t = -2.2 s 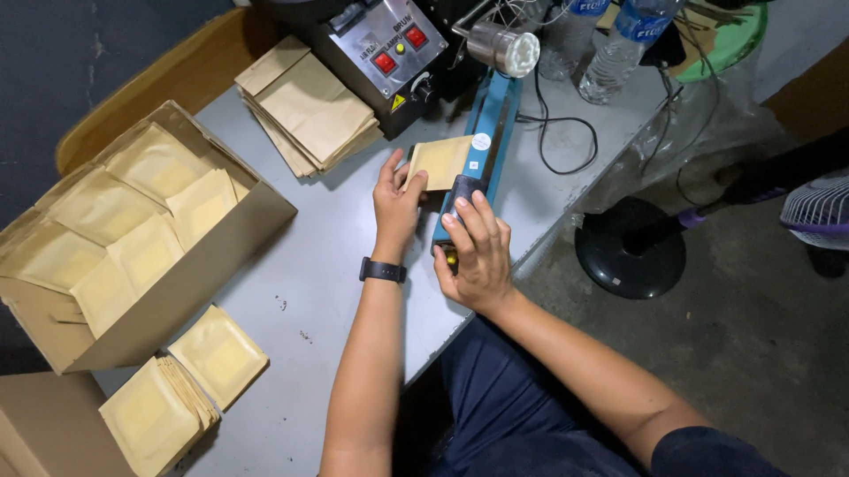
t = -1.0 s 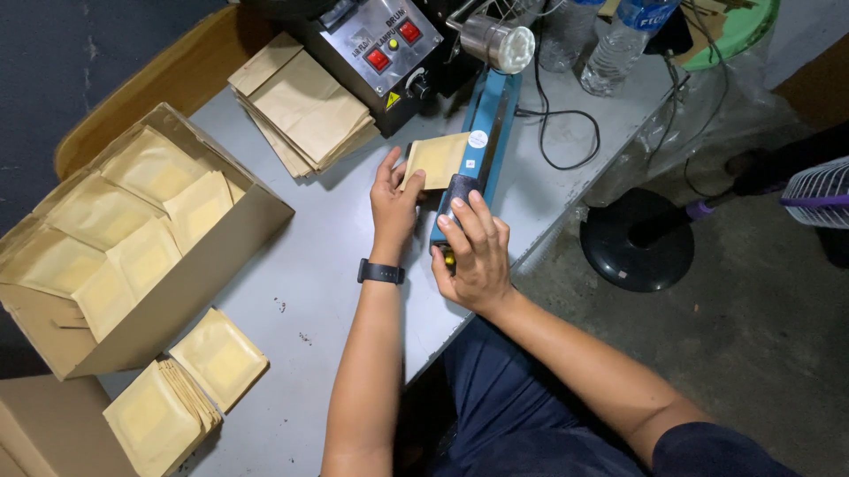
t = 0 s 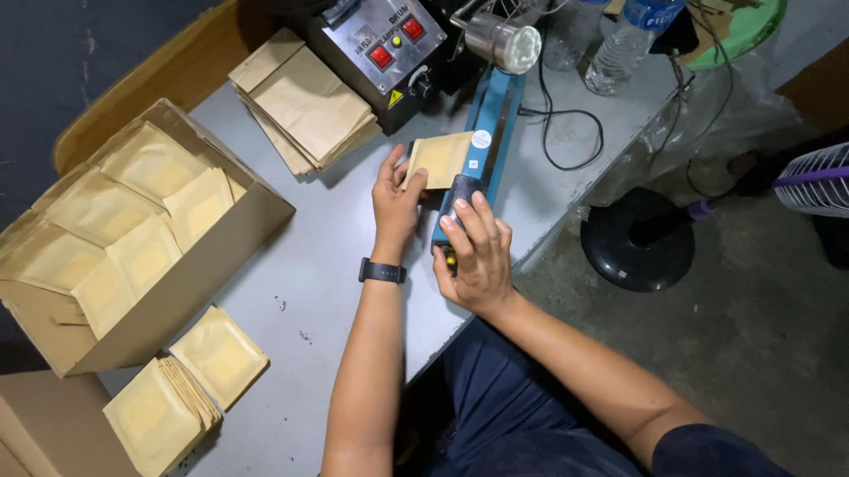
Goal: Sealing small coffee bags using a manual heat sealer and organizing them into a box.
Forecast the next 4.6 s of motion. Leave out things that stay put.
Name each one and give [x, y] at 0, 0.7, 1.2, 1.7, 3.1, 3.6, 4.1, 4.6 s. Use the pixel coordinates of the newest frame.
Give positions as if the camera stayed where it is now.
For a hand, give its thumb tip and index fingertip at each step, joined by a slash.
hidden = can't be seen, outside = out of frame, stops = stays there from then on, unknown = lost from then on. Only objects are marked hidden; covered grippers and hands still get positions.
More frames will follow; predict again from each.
kraft paper coffee bag: [439, 159] [425, 149] [335, 249] [312, 314] [263, 266] [265, 264] [269, 273] [273, 279]
left hand: [422, 171]/[398, 149] [409, 168]/[379, 144] [340, 280]/[318, 254] [271, 299]/[262, 295] [246, 333]/[211, 343] [251, 337]/[225, 346] [243, 342]/[231, 351] [246, 341]/[234, 350]
right hand: [436, 247]/[440, 218] [435, 253]/[470, 201] [369, 275]/[381, 211] [268, 279]/[284, 291] [271, 259]/[273, 258] [279, 253]/[282, 252] [281, 259]/[283, 259] [277, 264]/[278, 265]

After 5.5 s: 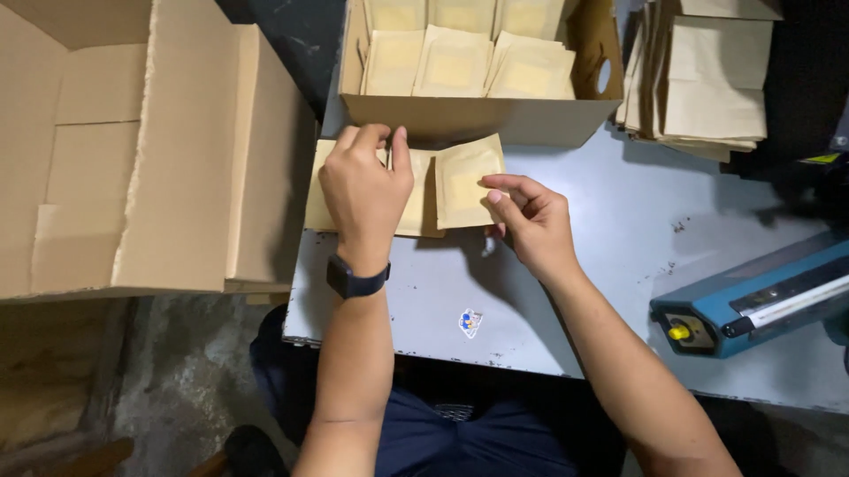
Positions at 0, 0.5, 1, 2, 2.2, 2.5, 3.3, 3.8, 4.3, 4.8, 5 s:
kraft paper coffee bag: [470, 183] [416, 193] stops
left hand: [397, 133]/[388, 139] [378, 125]/[368, 129] [426, 175]/[411, 164] [445, 206]/[433, 172] [446, 203]/[433, 169] [444, 203]/[430, 169] [439, 200]/[431, 174] [442, 202]/[430, 180] stops
right hand: [491, 195]/[486, 183] [423, 219]/[424, 193] [453, 211]/[451, 198] [473, 222]/[460, 203] [473, 223]/[462, 201] [473, 224]/[462, 201] [471, 223]/[461, 203] [470, 223]/[460, 205] [469, 223]/[458, 211] [632, 141]/[635, 130] [599, 145]/[604, 131]

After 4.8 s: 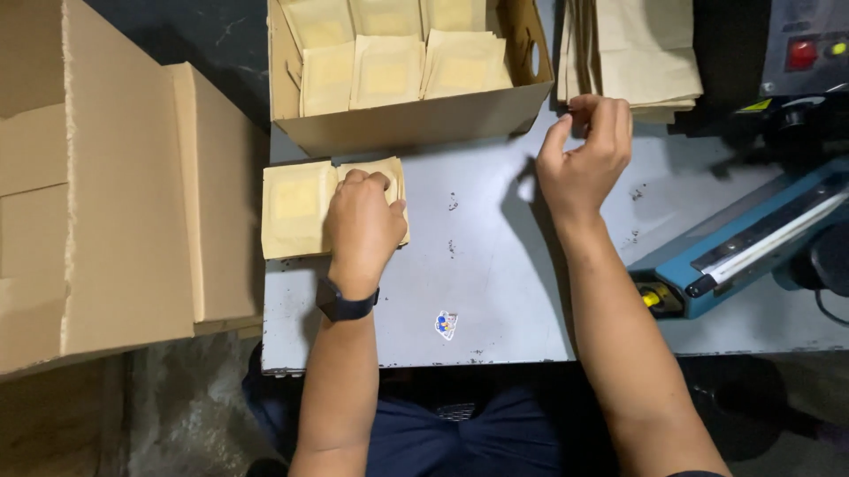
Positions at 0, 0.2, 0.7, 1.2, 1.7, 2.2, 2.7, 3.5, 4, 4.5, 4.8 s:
kraft paper coffee bag: [464, 66] [464, 66] [464, 66] [458, 66] [460, 61] [478, 78] [456, 170] [471, 185] [478, 184] [458, 201] [464, 170]
left hand: [398, 207]/[383, 190] [400, 207]/[385, 190] [394, 201]/[382, 197] [398, 209]/[381, 199] [400, 206]/[379, 200] [408, 204]/[382, 185] [401, 155]/[401, 153] [421, 161]/[427, 156] [445, 185]/[440, 170] [426, 169]/[434, 163] [453, 186]/[447, 163]
right hand: [568, 119]/[567, 108] [536, 128]/[537, 114] [477, 72]/[480, 69] [461, 77]/[456, 76] [486, 53]/[480, 62] [501, 65]/[496, 68] [474, 167]/[472, 170] [498, 164]/[492, 156] [500, 150]/[485, 153] [490, 171]/[491, 191] [510, 147]/[509, 176]

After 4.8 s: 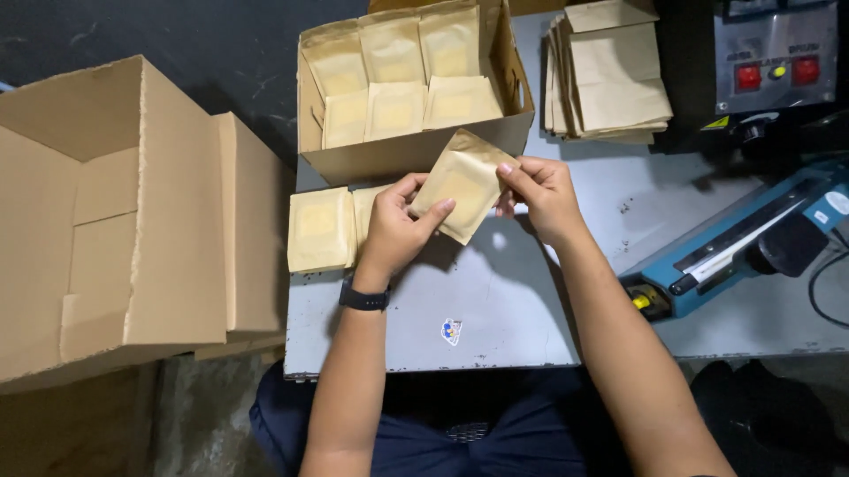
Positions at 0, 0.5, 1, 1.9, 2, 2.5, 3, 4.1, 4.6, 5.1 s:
kraft paper coffee bag: [460, 187] [453, 194] [493, 195] [680, 205] [687, 203] [701, 202] stops
blue manual heat sealer: [736, 242] [736, 242] [736, 242] [732, 237] [733, 237] [722, 239] stops
left hand: [450, 200]/[445, 182] [424, 177]/[405, 169] [468, 199]/[465, 183] [687, 191]/[670, 169] [698, 196]/[676, 170] [721, 204]/[697, 167] [712, 199]/[695, 156] stops
right hand: [499, 166]/[499, 191] [481, 185]/[483, 201] [530, 208]/[531, 226] [722, 251]/[809, 235] [720, 254]/[798, 239] [690, 263]/[748, 246] [678, 272]/[731, 252] [673, 276]/[721, 255] stops

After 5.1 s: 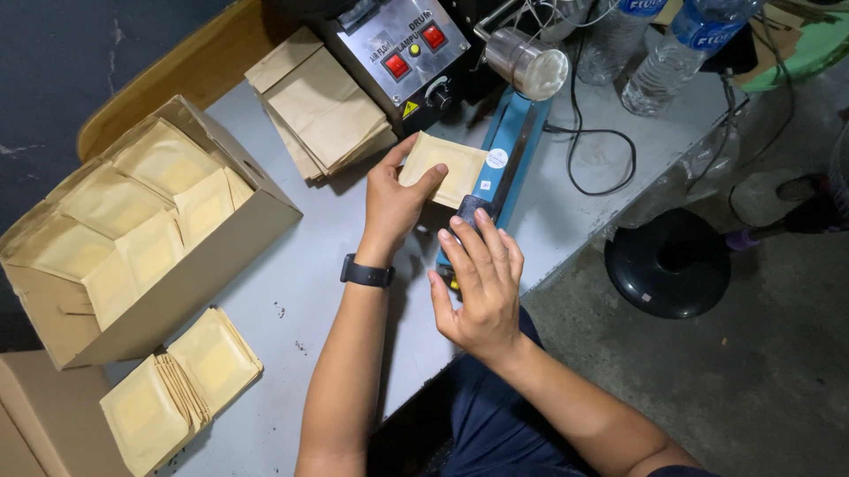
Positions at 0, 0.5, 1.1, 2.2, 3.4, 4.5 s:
left hand: [441, 166]/[418, 137] [442, 167]/[418, 137] [443, 167]/[419, 138] [434, 165]/[425, 158] stops

